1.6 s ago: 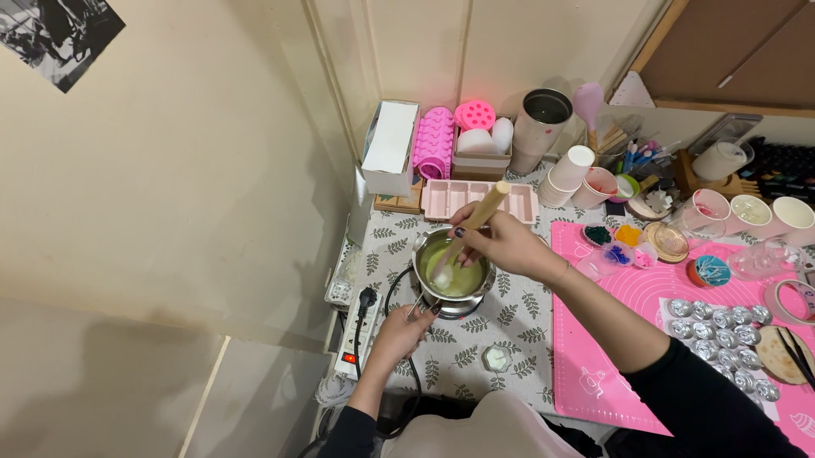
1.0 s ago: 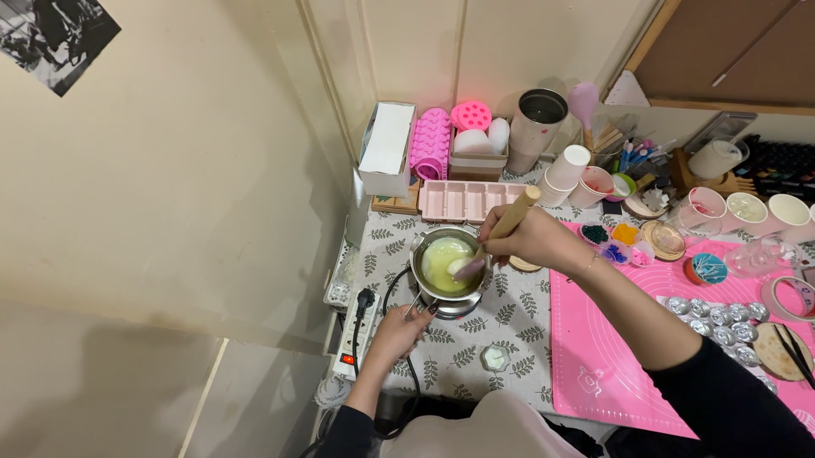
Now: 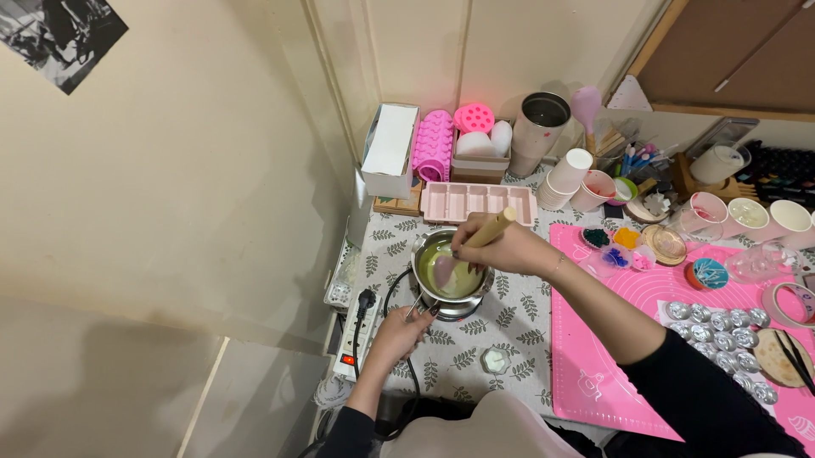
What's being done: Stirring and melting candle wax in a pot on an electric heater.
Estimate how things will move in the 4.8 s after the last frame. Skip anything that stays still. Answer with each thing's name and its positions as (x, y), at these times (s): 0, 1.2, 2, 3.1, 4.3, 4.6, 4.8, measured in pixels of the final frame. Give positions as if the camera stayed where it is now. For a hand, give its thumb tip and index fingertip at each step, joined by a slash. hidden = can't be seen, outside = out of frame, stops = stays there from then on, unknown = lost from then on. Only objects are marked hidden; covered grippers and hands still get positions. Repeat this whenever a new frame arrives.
pink silicone spatula with wooden handle: (472, 246) (485, 253) (506, 235) (496, 229) (486, 227) stops
right hand: (456, 251)/(457, 253) (485, 274)/(466, 261) (508, 249)/(499, 241) (488, 241)/(486, 237) (474, 229)/(478, 227) (469, 230)/(475, 232) (466, 231)/(472, 229)

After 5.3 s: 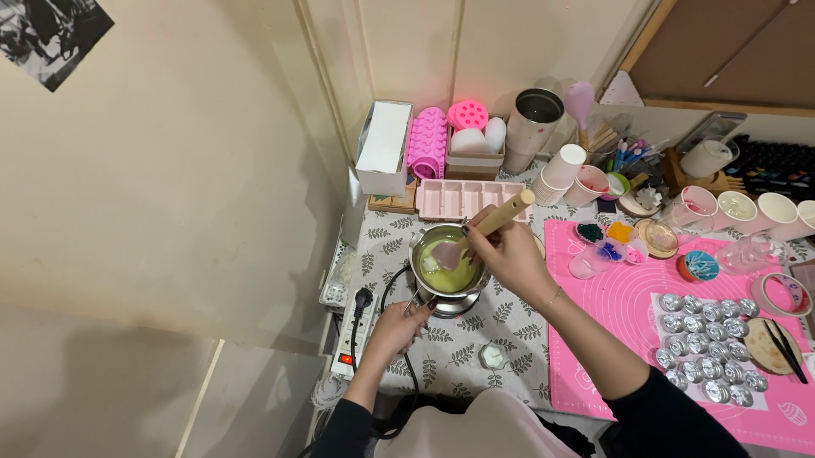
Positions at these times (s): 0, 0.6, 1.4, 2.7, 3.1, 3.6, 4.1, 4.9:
pink silicone spatula with wooden handle: (483, 229) (489, 232) (484, 228) (486, 231) (485, 227) (483, 226) (484, 224) (539, 258)
right hand: (470, 232)/(472, 231) (476, 235)/(479, 235) (471, 231)/(476, 230) (472, 234)/(477, 237) (472, 228)/(477, 231) (468, 228)/(474, 226) (469, 226)/(474, 229) (548, 247)/(533, 252)

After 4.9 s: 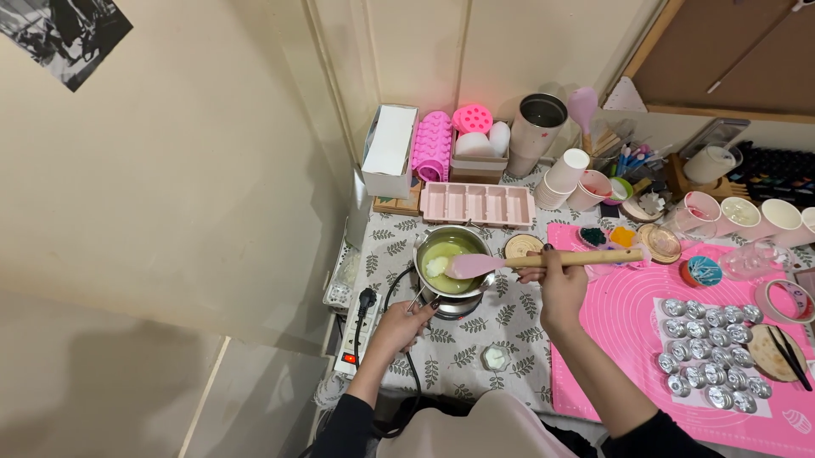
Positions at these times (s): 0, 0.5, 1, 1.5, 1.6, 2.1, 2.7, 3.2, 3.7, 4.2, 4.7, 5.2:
pink silicone spatula with wooden handle: (541, 261) (532, 252) (514, 248) (509, 246) (508, 246) (509, 236) (511, 231) (508, 239) (506, 239) (474, 250) (484, 235) (496, 230)
right hand: (551, 250)/(536, 255) (540, 240)/(531, 248) (507, 239)/(505, 244) (499, 241)/(498, 245) (500, 238)/(499, 243) (500, 232)/(499, 235) (495, 230)/(500, 235) (496, 239)/(500, 237) (498, 240)/(496, 237) (467, 255)/(474, 260) (475, 243)/(472, 242) (485, 233)/(493, 230)

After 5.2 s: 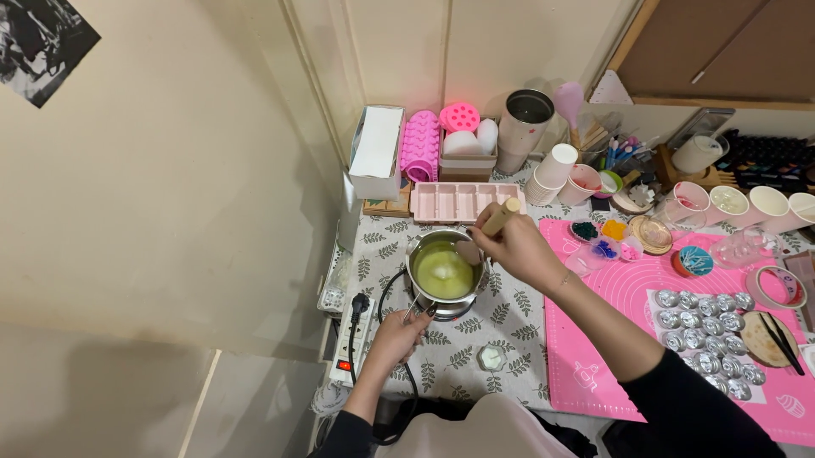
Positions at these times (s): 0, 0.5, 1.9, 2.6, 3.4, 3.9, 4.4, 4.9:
pink silicone spatula with wooden handle: (486, 232) (517, 242) (525, 246) (519, 251) (510, 257) (484, 252) (471, 247) (482, 232)
right hand: (475, 235)/(483, 231) (503, 240)/(505, 242) (512, 241)/(513, 248) (501, 247)/(507, 250) (495, 252)/(502, 256) (471, 248)/(477, 250) (457, 248)/(466, 247) (466, 231)/(475, 233)

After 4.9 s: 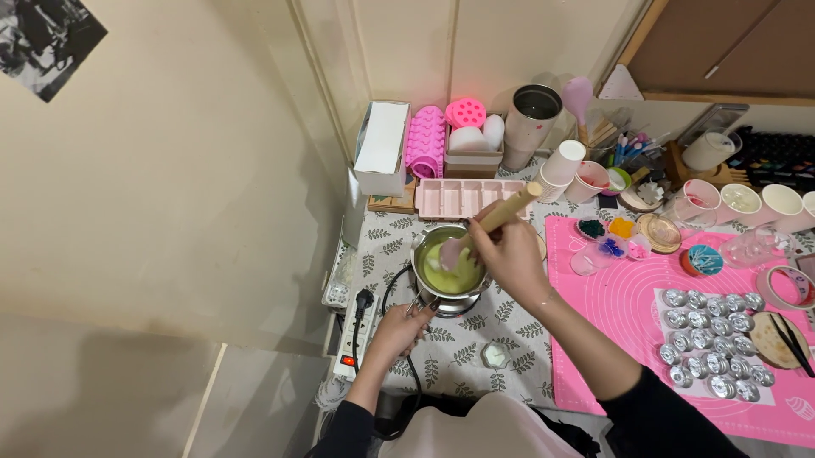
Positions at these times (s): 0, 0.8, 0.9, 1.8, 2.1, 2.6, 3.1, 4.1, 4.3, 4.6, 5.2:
pink silicone spatula with wooden handle: (488, 225) (470, 226) (470, 226) (454, 234) (486, 223) (493, 226) (480, 231) (502, 225) (502, 230) (504, 237) (505, 245)
right hand: (472, 224)/(481, 226) (450, 227)/(462, 227) (452, 226)/(464, 229) (439, 235)/(451, 237) (469, 223)/(476, 225) (479, 231)/(482, 228) (476, 238)/(473, 232) (492, 227)/(490, 224) (499, 230)/(496, 227) (500, 241)/(499, 237) (504, 242)/(504, 238)

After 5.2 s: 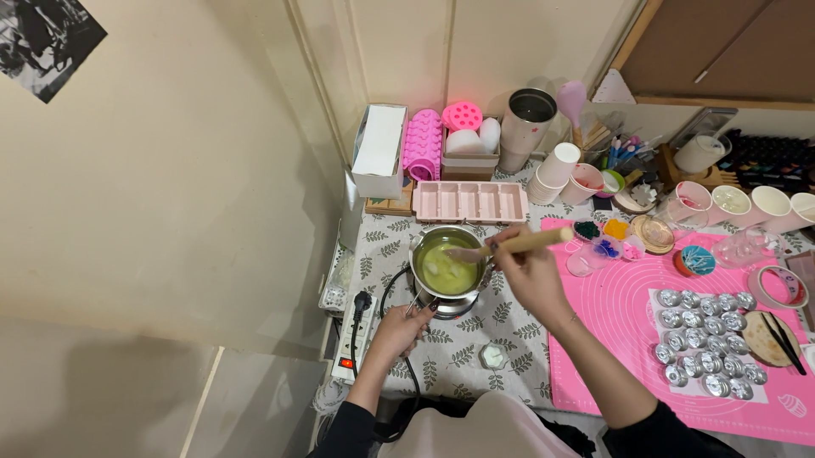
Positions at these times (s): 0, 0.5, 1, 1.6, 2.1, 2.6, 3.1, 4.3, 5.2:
pink silicone spatula with wooden handle: (504, 247) (508, 263) (501, 283) (511, 267) (476, 241) (478, 238) (472, 243) (483, 245) (479, 246)
right hand: (503, 244)/(503, 240) (500, 265)/(494, 260) (492, 286)/(486, 284) (499, 265)/(496, 265) (465, 241)/(467, 241) (467, 239)/(470, 236) (459, 247)/(462, 246) (470, 243)/(473, 241) (466, 242)/(470, 242)

